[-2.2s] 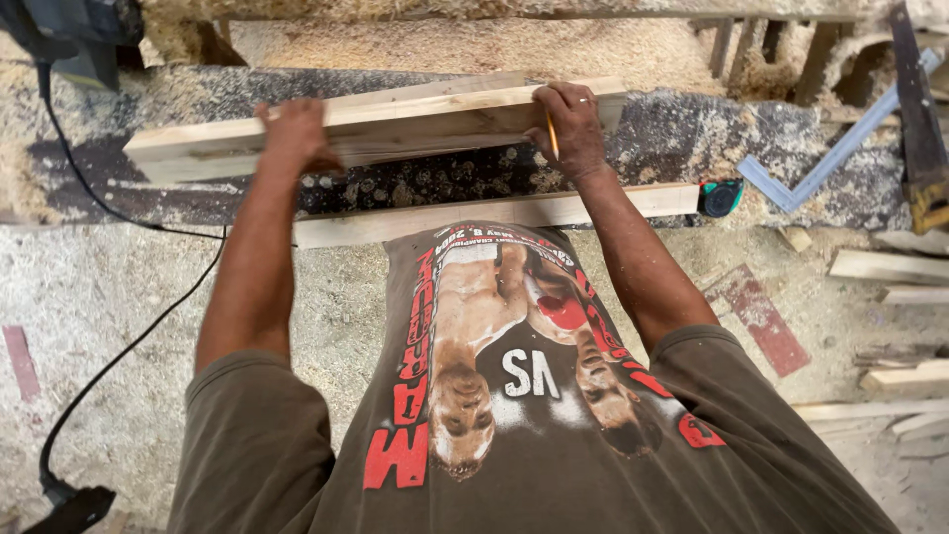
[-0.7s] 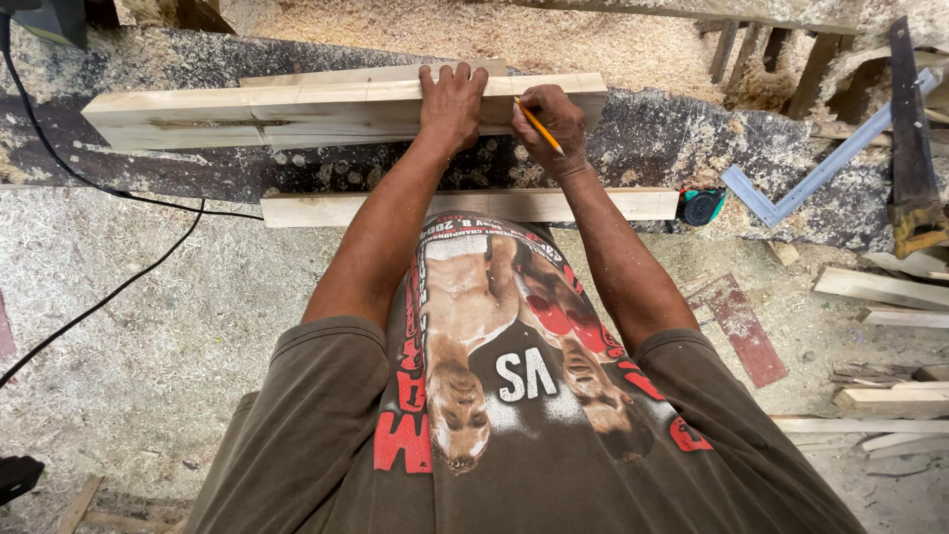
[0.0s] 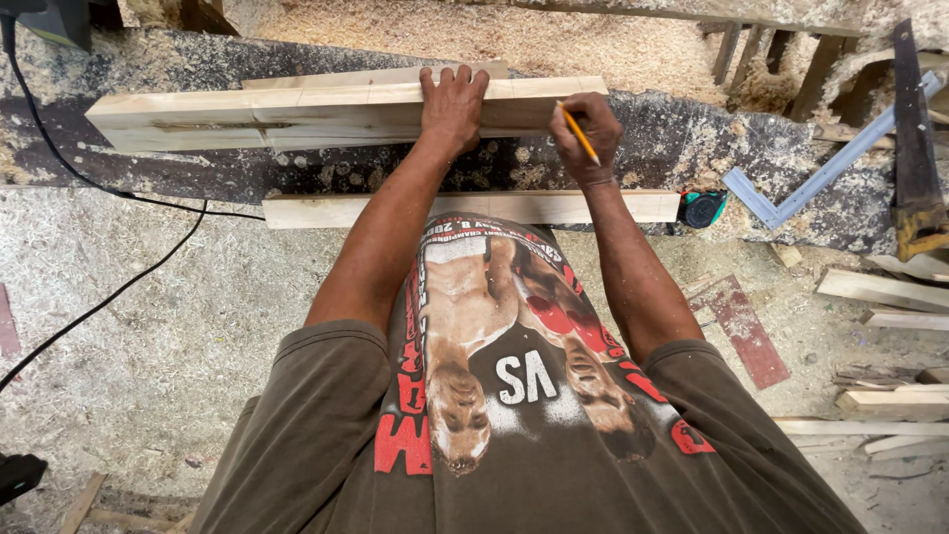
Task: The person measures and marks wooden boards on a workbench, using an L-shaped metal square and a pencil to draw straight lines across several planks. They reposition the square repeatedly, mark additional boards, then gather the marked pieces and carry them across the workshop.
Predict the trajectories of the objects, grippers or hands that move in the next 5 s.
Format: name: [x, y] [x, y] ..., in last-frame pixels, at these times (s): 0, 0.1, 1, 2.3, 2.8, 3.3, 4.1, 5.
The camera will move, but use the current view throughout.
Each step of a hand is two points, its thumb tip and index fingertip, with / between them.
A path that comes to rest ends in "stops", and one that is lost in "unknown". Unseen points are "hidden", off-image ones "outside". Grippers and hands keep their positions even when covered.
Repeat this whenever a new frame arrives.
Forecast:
yellow pencil: [580, 135] [595, 133] [597, 131] [570, 129] [524, 189] [524, 181] [486, 109] [474, 33]
long pale wooden board: [348, 114] [348, 113] [354, 110] [394, 118] [409, 133] stops
long brown-streaked wooden board: [474, 208] [474, 208] [474, 208] [474, 208] [507, 204] [504, 200] [456, 102] [464, 98]
left hand: [461, 112]/[479, 82] [458, 115]/[478, 81] [460, 126]/[477, 80] [436, 141]/[456, 92] [455, 163]/[462, 127] [435, 190]/[431, 177] [390, 121]/[372, 64] [390, 123]/[385, 62]
right hand: [560, 105]/[565, 110] [577, 106]/[583, 109] [584, 103]/[592, 109] [562, 129]/[583, 90] [523, 213]/[525, 181] [522, 211]/[530, 179] [499, 109]/[499, 82] [427, 75]/[455, 70]

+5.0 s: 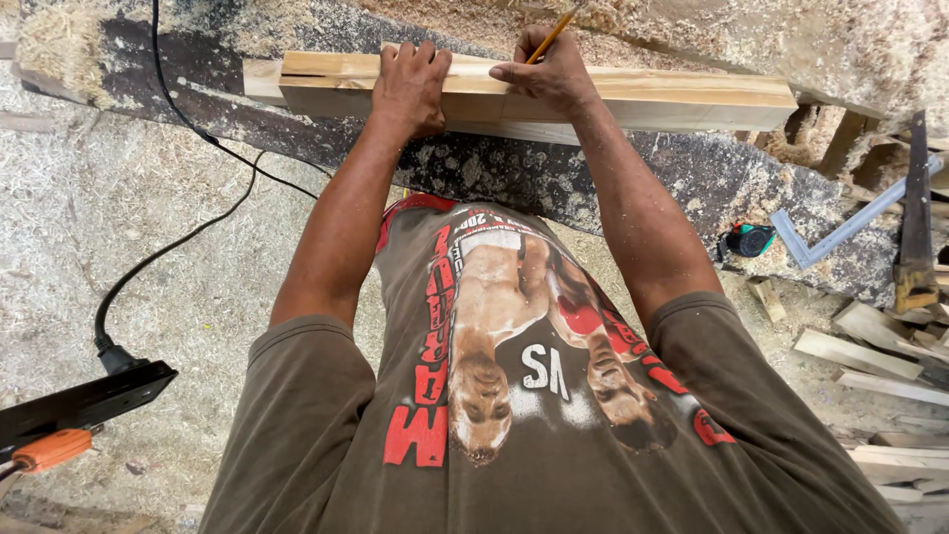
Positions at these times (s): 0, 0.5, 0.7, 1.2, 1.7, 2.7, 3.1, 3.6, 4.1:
yellow pencil: [552, 36] [548, 38] [548, 38] [570, 40] [614, 42] [599, 34] [629, 57] [592, 119] [572, 85]
long brown-streaked wooden board: [534, 95] [530, 97] [530, 95] [529, 92] [536, 91] [520, 82] [532, 83] [574, 100] [512, 89]
left hand: [433, 117]/[443, 55] [432, 123]/[438, 58] [430, 125]/[438, 57] [426, 116]/[435, 58] [418, 121]/[425, 59] [401, 114]/[411, 49] [402, 112]/[415, 51] [463, 105]/[481, 54] [423, 86]/[442, 57]
right hand: [496, 68]/[523, 69] [494, 67]/[521, 70] [493, 69]/[520, 72] [522, 50]/[543, 56] [558, 61]/[581, 69] [544, 56]/[572, 65] [591, 42]/[596, 47] [574, 136]/[594, 77] [555, 80]/[557, 54]

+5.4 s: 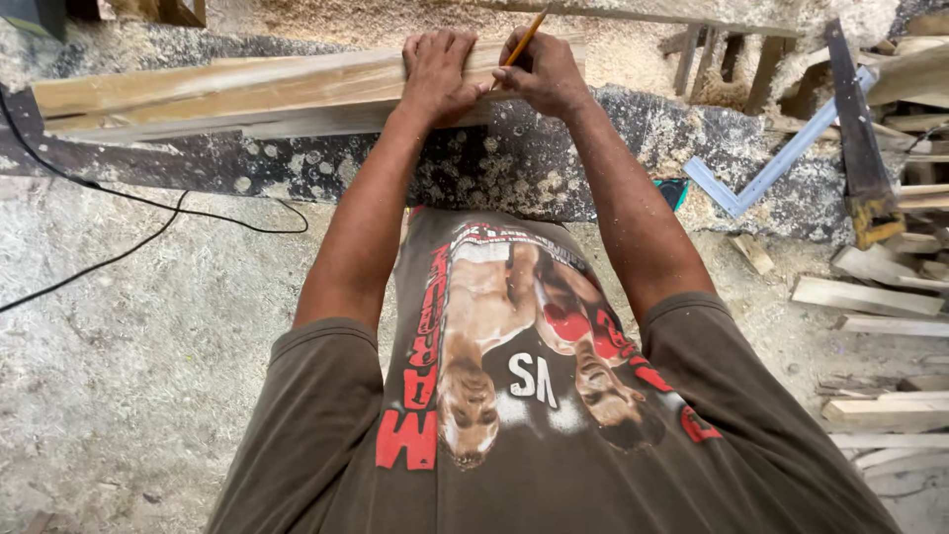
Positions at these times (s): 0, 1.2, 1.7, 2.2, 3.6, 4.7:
yellow pencil: [522, 43] [520, 40] [593, 31] [594, 39] [602, 123] [588, 161]
left hand: [491, 86]/[473, 31] [482, 87]/[468, 32] [486, 93]/[467, 34] [502, 99]/[503, 24] [483, 100]/[499, 22] [493, 125]/[491, 56]
right hand: [500, 69]/[507, 67] [496, 65]/[506, 61] [561, 50]/[567, 49] [560, 65]/[569, 61] [575, 147]/[586, 144] [584, 63]/[595, 40]

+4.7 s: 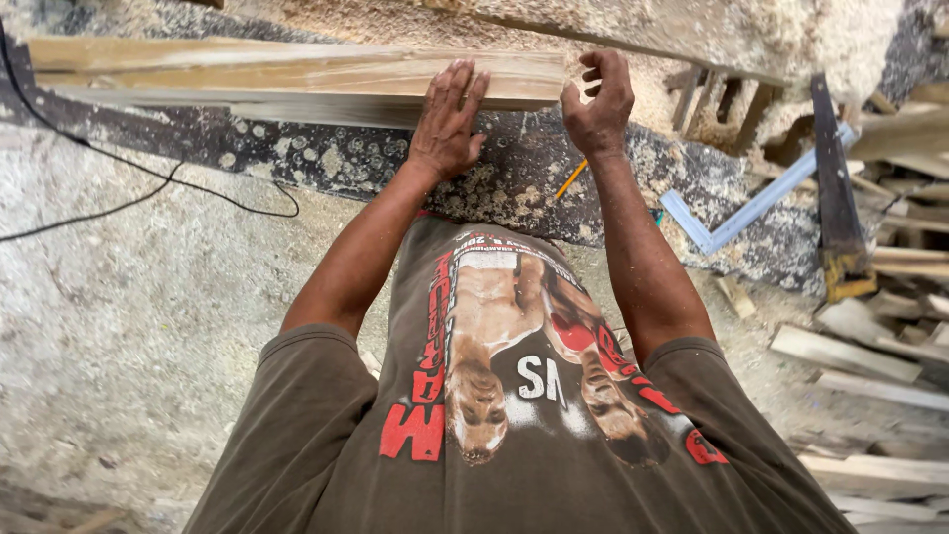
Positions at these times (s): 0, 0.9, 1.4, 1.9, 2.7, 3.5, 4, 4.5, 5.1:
long pale wooden board: [297, 96] [278, 95] [284, 97] [288, 158] [339, 188] [349, 192] stops
long brown-streaked wooden board: [300, 70] [278, 74] [287, 82] [293, 142] [345, 175] stops
short pale wooden board: [353, 113] [353, 113] [353, 113] [353, 113] [353, 113] [368, 112] [354, 126] [373, 180] [368, 191]
short pale wooden board: hidden [352, 72] [352, 72] [352, 72] [352, 72] [352, 72] [352, 72] [352, 72] [369, 84]
left hand: [482, 135]/[484, 68] [191, 88]/[224, 105] [198, 91]/[225, 96] [201, 147]/[217, 139] [362, 161]/[390, 210] [297, 89]/[267, 102] [254, 100]/[230, 113] [266, 131]/[229, 125] [298, 105]/[304, 62]
right hand: [573, 86]/[584, 66] [430, 95]/[464, 62] [464, 76]/[496, 94] [458, 140]/[490, 158] [426, 167]/[469, 174] [464, 105]/[506, 132] [497, 150]/[503, 148] [513, 183]/[519, 184] [458, 124]/[451, 73]

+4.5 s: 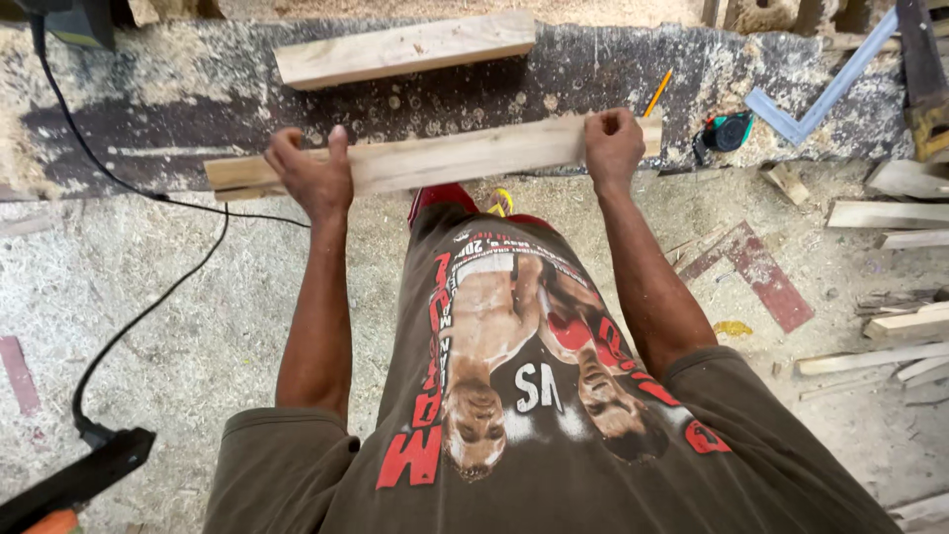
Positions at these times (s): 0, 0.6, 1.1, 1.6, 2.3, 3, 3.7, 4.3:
short pale wooden board: [405, 49] [420, 59] [428, 61] [466, 142] stops
left hand: [341, 134]/[304, 137] [348, 100]/[341, 54] [351, 110]/[323, 62] [366, 141]/[347, 131] [351, 188]/[339, 131] [368, 183]/[348, 95] [469, 291]/[473, 284] [426, 519]/[425, 508]
right hand: [589, 122]/[594, 122] [517, 76]/[499, 23] [532, 77]/[531, 30] [567, 109]/[570, 102] [568, 149]/[571, 89] [562, 157]/[640, 97] [332, 364]/[381, 308] [407, 463]/[440, 453]

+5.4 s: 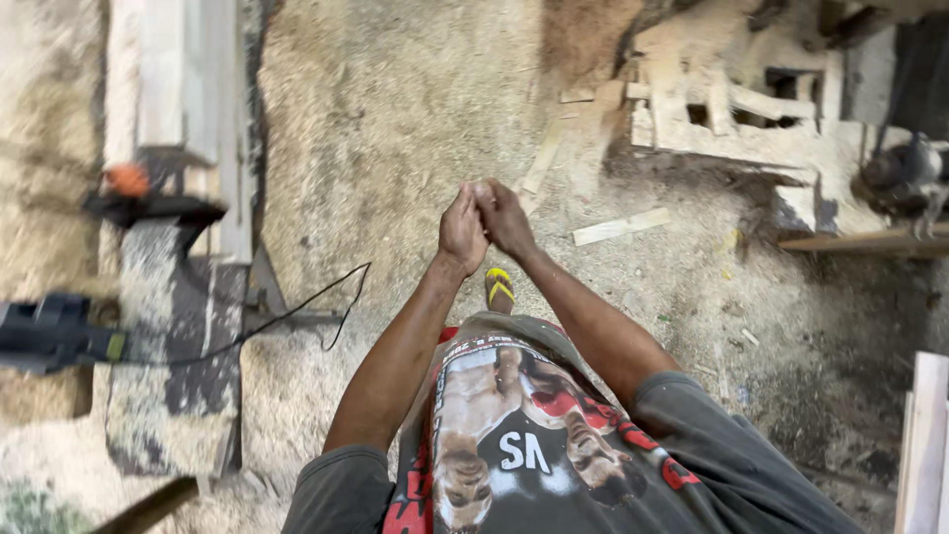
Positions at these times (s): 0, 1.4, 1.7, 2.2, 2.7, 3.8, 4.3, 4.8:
left hand: [462, 182]/[490, 183] [275, 383]/[295, 356] [211, 414]/[241, 384] [155, 411]/[195, 381] [128, 419]/[160, 402] [145, 442]/[181, 413] [187, 448]/[219, 414] [183, 457]/[220, 427]
right hand: [480, 192]/[479, 192] [230, 405]/[250, 368] [156, 451]/[176, 400] [114, 447]/[145, 393] [73, 455]/[122, 394] [96, 500]/[138, 422] [145, 497]/[183, 425] [138, 504]/[179, 435]

